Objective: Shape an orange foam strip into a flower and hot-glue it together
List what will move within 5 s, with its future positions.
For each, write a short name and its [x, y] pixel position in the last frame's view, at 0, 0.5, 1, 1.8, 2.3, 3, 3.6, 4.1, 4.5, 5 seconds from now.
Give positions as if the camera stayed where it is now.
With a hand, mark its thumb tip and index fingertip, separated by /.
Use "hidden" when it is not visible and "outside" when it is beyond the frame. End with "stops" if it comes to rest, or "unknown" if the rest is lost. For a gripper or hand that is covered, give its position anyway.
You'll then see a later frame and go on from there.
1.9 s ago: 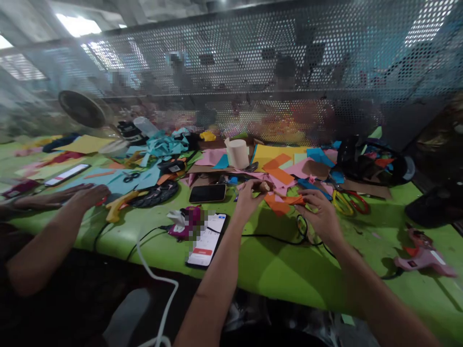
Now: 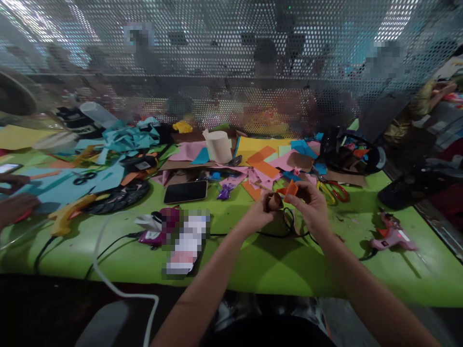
orange foam strip: [287, 192] [289, 195] [285, 198] [278, 204] [271, 200] [267, 198] [271, 204] [278, 212] [280, 214] [281, 216]
left hand: [280, 214]/[278, 196] [280, 210]/[277, 198] [279, 209]/[281, 201] [289, 208]/[281, 203] [274, 197]/[275, 199] [271, 197]/[271, 198] [280, 209]/[277, 200] [288, 221]/[280, 198] [289, 222]/[283, 201] [284, 221]/[290, 205]
right hand: [287, 196]/[291, 188] [284, 199]/[285, 200] [282, 201]/[283, 203] [281, 208]/[277, 212] [281, 206]/[274, 204] [278, 210]/[273, 201] [279, 211]/[275, 212] [279, 205]/[281, 205] [283, 208]/[279, 209] [281, 215]/[272, 212]

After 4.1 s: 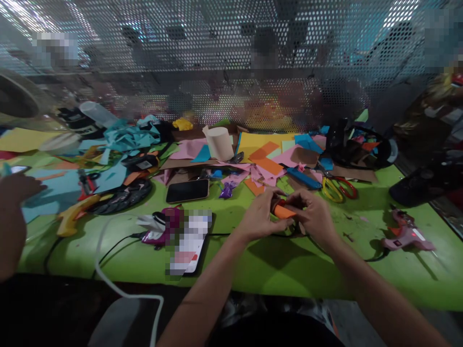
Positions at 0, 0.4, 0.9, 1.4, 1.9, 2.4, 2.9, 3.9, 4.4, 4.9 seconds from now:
orange foam strip: [283, 211] [284, 213] [285, 215] [286, 207] [286, 204] [287, 203] [287, 202] [281, 196] stops
left hand: [293, 221]/[284, 196] [295, 222]/[288, 199] [289, 221]/[295, 203] [287, 212]/[292, 195] [281, 202]/[288, 193] [280, 200]/[289, 192] [283, 199]/[289, 193] [283, 200]/[282, 190] [285, 202]/[284, 197] [285, 204]/[285, 196]
right hand: [284, 204]/[286, 203] [288, 207]/[284, 208] [286, 214]/[276, 211] [293, 209]/[280, 207] [290, 205]/[279, 200] [290, 202]/[289, 204] [287, 201]/[286, 198] [292, 195]/[293, 193] [287, 200]/[289, 206] [292, 202]/[291, 203]

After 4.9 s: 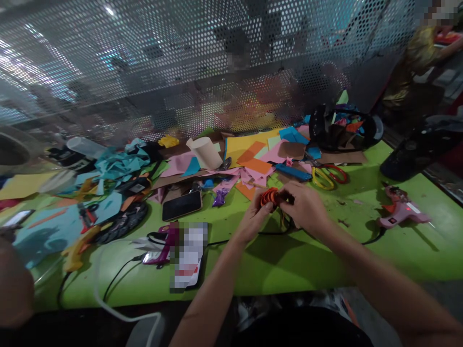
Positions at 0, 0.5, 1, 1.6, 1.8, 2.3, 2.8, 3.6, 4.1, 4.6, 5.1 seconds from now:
left hand: [271, 203]/[273, 194] [268, 202]/[272, 188] [262, 198]/[265, 183] [265, 202]/[269, 186] [267, 203]/[270, 188] [264, 203]/[271, 190] [270, 207]/[276, 192] [272, 207]/[276, 188] [274, 208]/[274, 184] [270, 208]/[271, 186] [270, 204]/[275, 193]
right hand: [280, 199]/[279, 200] [280, 198]/[277, 199] [276, 198]/[272, 198] [271, 203]/[271, 208] [271, 205]/[270, 209] [275, 197]/[278, 199] [278, 203]/[276, 204] [283, 202]/[276, 204] [282, 203]/[274, 203] [282, 202]/[274, 200] [284, 200]/[280, 201]

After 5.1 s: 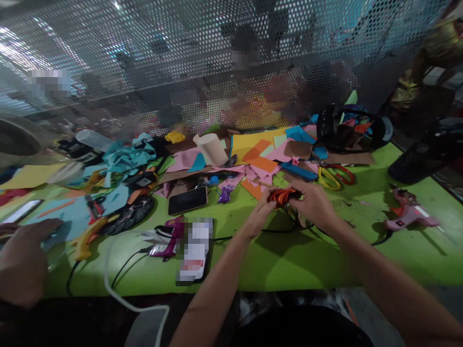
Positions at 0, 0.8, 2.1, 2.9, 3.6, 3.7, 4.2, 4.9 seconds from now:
orange foam strip: [281, 197] [282, 197] [281, 200] [281, 199] [280, 193] [279, 193] [272, 190] [272, 191]
left hand: [276, 202]/[281, 191] [279, 205]/[286, 188] [279, 212]/[284, 193] [282, 209]/[283, 192] [279, 200]/[281, 187] [279, 200]/[281, 186] [272, 196]/[275, 185] [274, 198]/[276, 186]
right hand: [291, 199]/[287, 199] [291, 199]/[285, 198] [292, 201]/[284, 199] [291, 199]/[286, 198] [288, 197]/[285, 193] [287, 196]/[286, 192] [283, 198]/[280, 198] [282, 199]/[278, 202]

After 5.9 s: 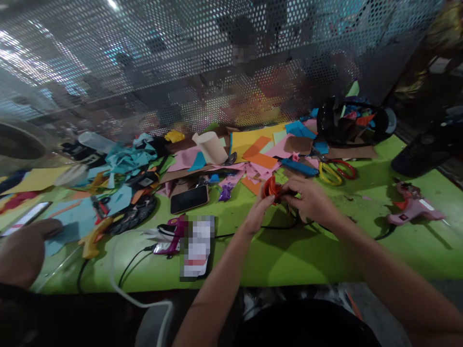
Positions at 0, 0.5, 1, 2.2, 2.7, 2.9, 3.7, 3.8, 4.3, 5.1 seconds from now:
orange foam strip: [272, 188] [273, 188] [271, 186] [270, 186] [268, 188] [269, 190] [280, 196] [280, 195] [281, 192] [279, 192]
left hand: [273, 196]/[275, 181] [272, 196]/[276, 181] [271, 194]/[275, 182] [273, 192]/[274, 183] [273, 192]/[271, 183] [274, 194]/[270, 184] [283, 201]/[278, 190] [283, 201]/[278, 190] [284, 199]/[286, 184] [284, 198]/[281, 185]

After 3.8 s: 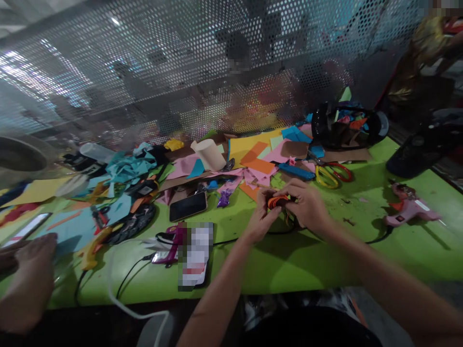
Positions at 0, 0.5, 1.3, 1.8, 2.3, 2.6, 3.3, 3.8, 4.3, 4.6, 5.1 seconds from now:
left hand: [280, 206]/[275, 196] [281, 204]/[282, 189] [281, 203]/[277, 190] [276, 200]/[271, 192] [283, 204]/[278, 193] [279, 204]/[278, 194] [279, 203]/[276, 195] [278, 204]/[276, 194] [273, 198]/[276, 193] stops
right hand: [285, 198]/[274, 200] [284, 197]/[278, 198] [284, 199]/[282, 199] [281, 195]/[284, 197] [284, 198]/[282, 198] [284, 195]/[281, 196] [288, 196]/[279, 195] [285, 200]/[274, 199] [289, 200]/[274, 198] [287, 199]/[276, 198] [286, 198]/[279, 199]

